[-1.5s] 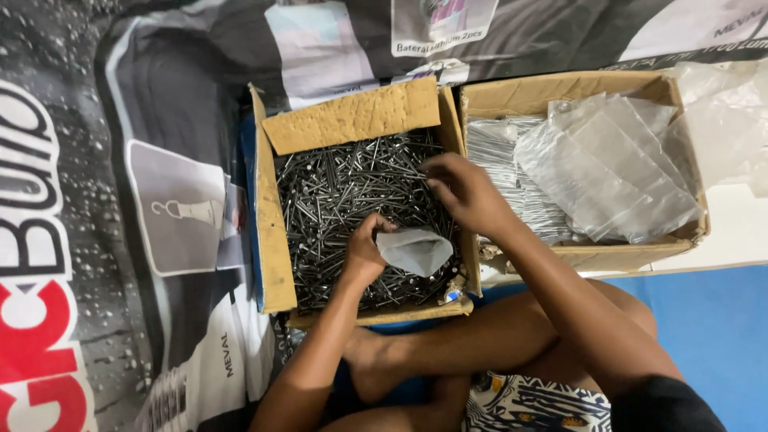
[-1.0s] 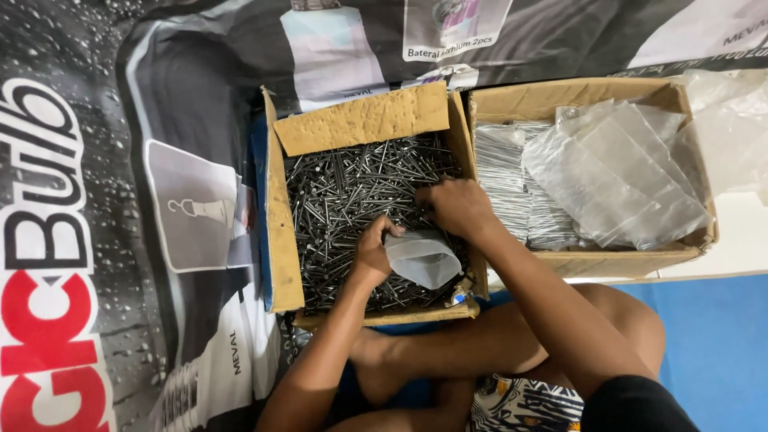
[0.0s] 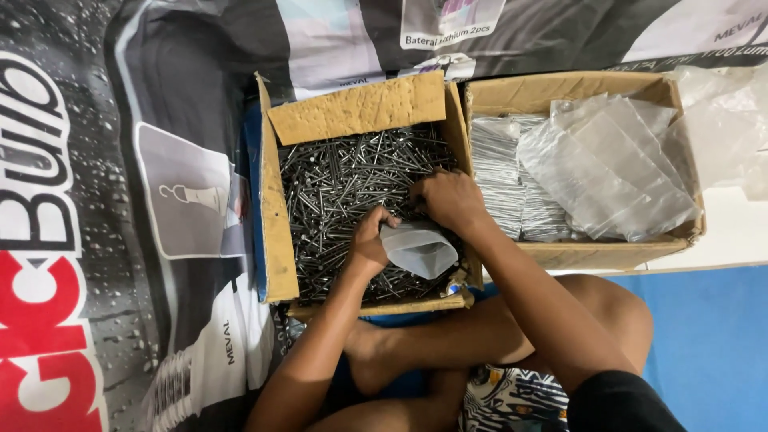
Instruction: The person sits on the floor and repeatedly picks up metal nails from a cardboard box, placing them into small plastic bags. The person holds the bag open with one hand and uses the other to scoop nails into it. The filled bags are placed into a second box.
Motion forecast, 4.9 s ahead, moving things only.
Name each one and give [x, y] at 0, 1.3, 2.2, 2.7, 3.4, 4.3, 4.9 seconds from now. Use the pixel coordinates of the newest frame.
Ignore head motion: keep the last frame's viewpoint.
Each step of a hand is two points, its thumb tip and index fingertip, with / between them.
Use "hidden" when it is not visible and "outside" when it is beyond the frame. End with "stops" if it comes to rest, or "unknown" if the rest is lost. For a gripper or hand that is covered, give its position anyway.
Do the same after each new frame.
small clear plastic bag: [418, 250] [418, 248] [407, 237] [420, 244] stops
small bunch of metal nails: hidden hidden hidden hidden hidden [439, 169] [439, 264]
right hand: [419, 212]/[420, 202] [427, 167]/[424, 160] [426, 245]/[420, 249] [443, 190]/[430, 183] [434, 190]/[432, 192] [443, 165]/[443, 153] [451, 277]/[456, 281]

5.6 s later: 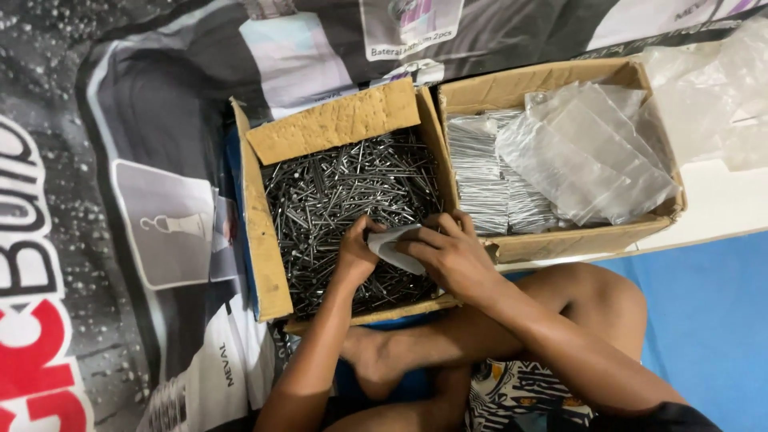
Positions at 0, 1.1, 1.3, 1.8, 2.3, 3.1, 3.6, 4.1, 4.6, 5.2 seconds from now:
small clear plastic bag: [395, 248] [405, 255] [404, 257] [408, 252] [410, 251] [403, 251] [404, 244] [401, 240] [405, 231] [408, 248]
right hand: [414, 248]/[405, 251] [455, 266]/[431, 230] [444, 258]/[432, 238] [418, 264]/[421, 243] [443, 245]/[433, 237] [443, 238]/[428, 229] [448, 233]/[426, 220] [434, 235]/[416, 227] [366, 172]/[342, 165] [371, 172]/[359, 165]

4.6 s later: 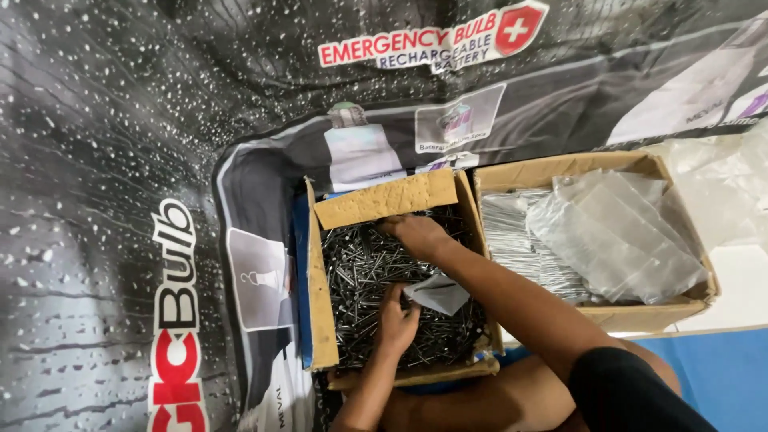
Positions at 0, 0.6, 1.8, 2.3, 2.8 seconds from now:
right hand: [405, 241]/[385, 234] [409, 241]/[399, 235] [455, 302]/[447, 301] [450, 293]/[440, 295] [438, 296]/[431, 291]

